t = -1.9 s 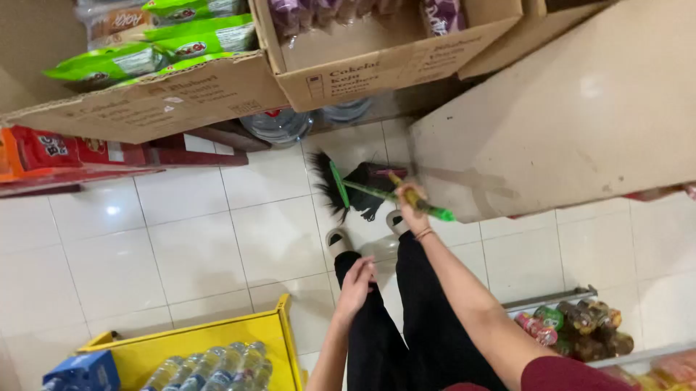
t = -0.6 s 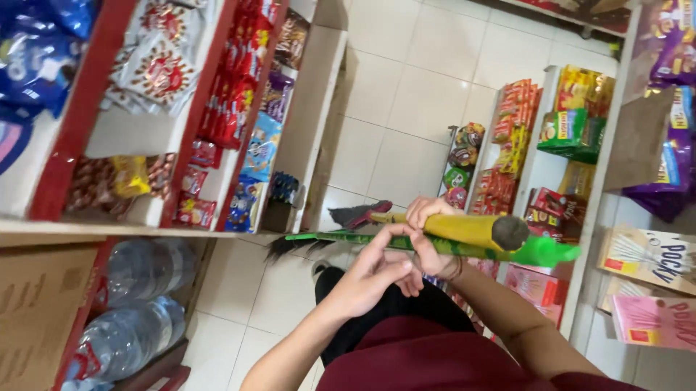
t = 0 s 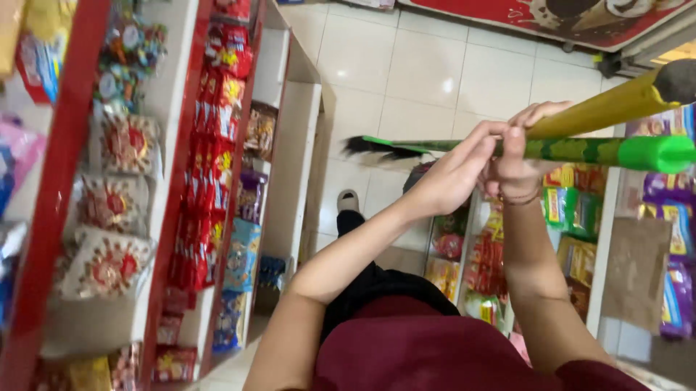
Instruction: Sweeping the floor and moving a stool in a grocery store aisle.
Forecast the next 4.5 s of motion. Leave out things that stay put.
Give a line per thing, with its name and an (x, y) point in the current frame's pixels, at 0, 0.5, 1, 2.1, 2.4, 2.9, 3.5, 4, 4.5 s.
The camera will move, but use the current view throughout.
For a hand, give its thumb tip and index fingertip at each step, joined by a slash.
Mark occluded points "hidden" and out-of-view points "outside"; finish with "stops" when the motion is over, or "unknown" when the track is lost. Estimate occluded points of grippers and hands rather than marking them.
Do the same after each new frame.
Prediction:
green broom with black bristles: (448, 146) outside outside outside outside outside outside outside outside
mop with yellow handle: (555, 125) outside outside outside outside outside outside outside outside
left hand: (490, 143)/(511, 137) outside (341, 26)/(339, 29) (251, 3)/(243, 8) (300, 14)/(300, 17) outside outside outside outside
right hand: (512, 126)/(544, 112) outside outside outside outside outside outside outside outside

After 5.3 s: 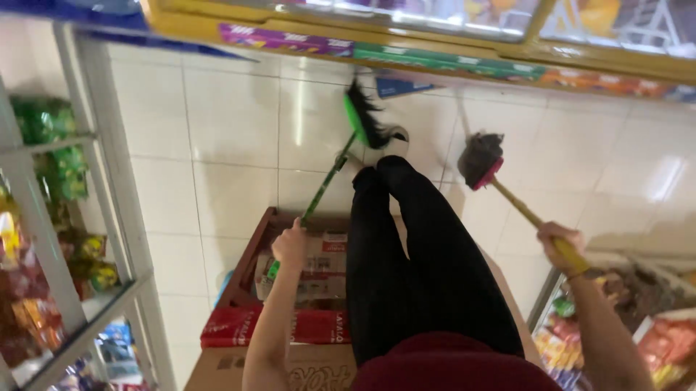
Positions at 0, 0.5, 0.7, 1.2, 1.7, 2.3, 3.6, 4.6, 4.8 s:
green broom with black bristles: (332, 174) (254, 171) (271, 160) (396, 146) (420, 136) (411, 123) (324, 182) (316, 177) (319, 185)
mop with yellow handle: (517, 203) (539, 245) (547, 261) (452, 238) (445, 238) (414, 230) (381, 229) stops
left hand: (299, 231)/(294, 216) (225, 224)/(216, 224) (237, 202)/(225, 200) (325, 161)/(317, 150) (366, 128)/(363, 117) (368, 83)/(369, 74) (288, 142)/(302, 138) (263, 126)/(278, 122) (253, 131)/(267, 127)

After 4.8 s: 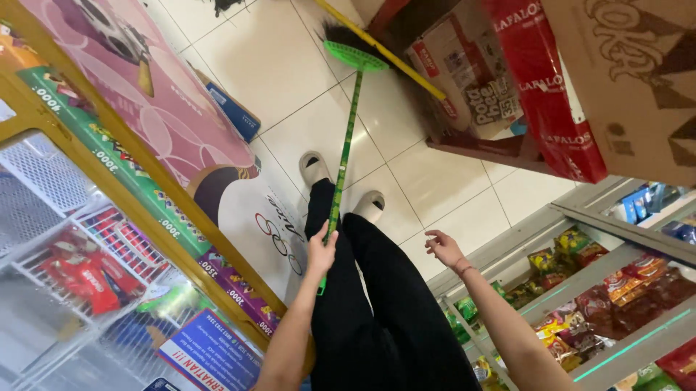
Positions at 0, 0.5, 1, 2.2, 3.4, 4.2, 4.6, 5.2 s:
green broom with black bristles: (348, 141) (348, 124) (351, 132) (266, 127) (260, 103) (307, 113) (369, 135) (397, 182)
mop with yellow handle: (359, 33) (359, 33) (376, 19) outside outside (406, 95) stops
left hand: (336, 232)/(328, 221) (341, 229)/(333, 217) (334, 240)/(328, 229) (298, 216)/(285, 211) (282, 181)/(277, 180) (292, 195)/(287, 183) (362, 197)/(354, 187) (398, 266)/(388, 246)
right hand: (430, 240)/(426, 233) (428, 114)/(437, 99) (430, 81)/(432, 72) outside outside (475, 255)/(468, 247) (496, 273)/(488, 262) (556, 257)/(546, 246)

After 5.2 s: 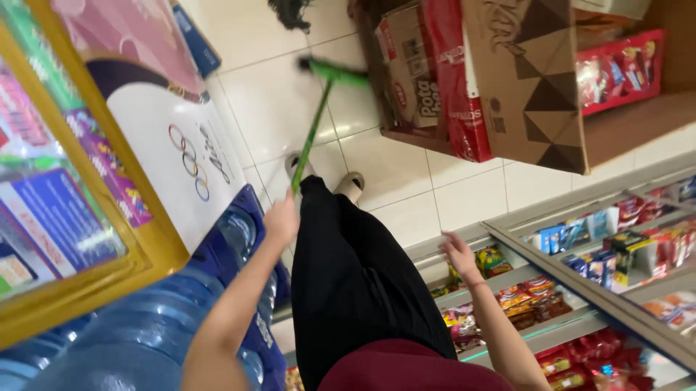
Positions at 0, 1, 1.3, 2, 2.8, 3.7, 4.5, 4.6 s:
green broom with black bristles: (313, 130) (320, 150) (385, 253) (332, 220) (369, 265) (390, 270) (365, 203) (379, 196)
left hand: (294, 210)/(290, 190) (366, 208)/(352, 196) (449, 304)/(429, 296) (391, 240)/(375, 239) (425, 271)/(414, 273) (449, 262)/(436, 267) (421, 214)/(407, 213) (421, 216)/(408, 212)
right hand: (445, 244)/(441, 234) (399, 181)/(389, 179) (406, 199)/(396, 197) (385, 231)/(368, 235) (413, 247)/(398, 253) (475, 187)/(463, 185) (483, 176)/(473, 174) (490, 181)/(479, 180)

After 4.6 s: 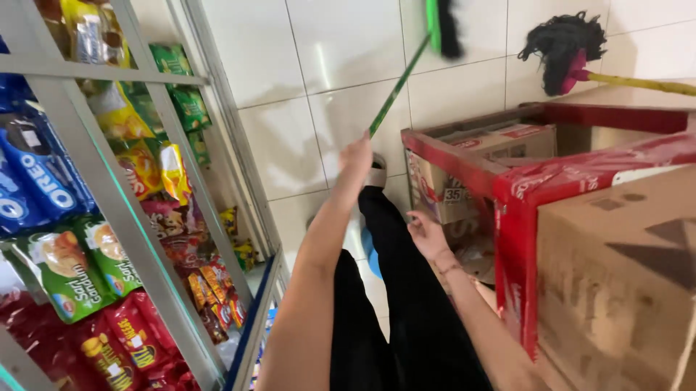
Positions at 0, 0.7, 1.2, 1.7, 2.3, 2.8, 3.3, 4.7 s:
green broom with black bristles: (400, 84) (290, 164) (293, 218) (278, 146) (292, 236) (316, 254) (321, 256) (369, 288)
blue plastic stool: (371, 252) (371, 252) (371, 252) (371, 252) (371, 252) (371, 252) (398, 246) (439, 368)
left hand: (362, 143)/(363, 128) (263, 246)/(258, 223) (279, 301)/(272, 279) (274, 201)/(270, 185) (280, 331)/(273, 314) (320, 333)/(312, 319) (331, 322)/(323, 310) (362, 356)/(357, 340)
right hand: (409, 223)/(409, 211) (416, 302)/(418, 292) (416, 327)/(416, 317) (407, 334)/(406, 322) (408, 333)/(406, 324) (407, 295)/(408, 288) (393, 263)/(398, 252) (432, 390)/(441, 376)

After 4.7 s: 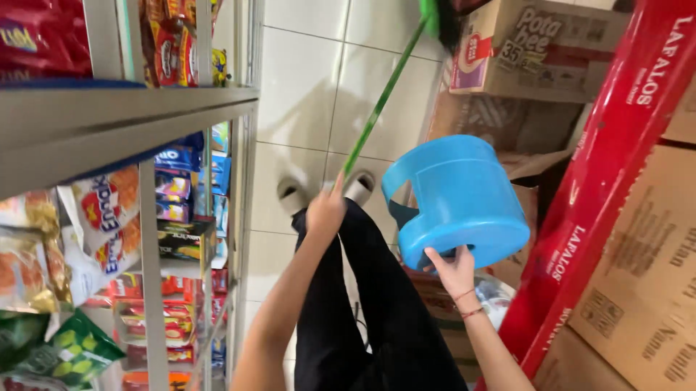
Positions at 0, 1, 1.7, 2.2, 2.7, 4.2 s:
green broom with black bristles: (383, 100) (369, 61) (290, 213) (300, 97) outside (434, 134)
blue plastic stool: (457, 204) (451, 223) (445, 211) (495, 196) (505, 150) (264, 314)
left hand: (337, 202)/(338, 176) (330, 154)/(329, 131) (278, 326)/(269, 301) (269, 255)/(255, 226) outside (358, 144)/(353, 129)
right hand: (429, 249)/(441, 238) (430, 270)/(443, 256) (433, 250)/(443, 243) (473, 238)/(481, 227) (463, 165)/(469, 186) (261, 302)/(237, 306)

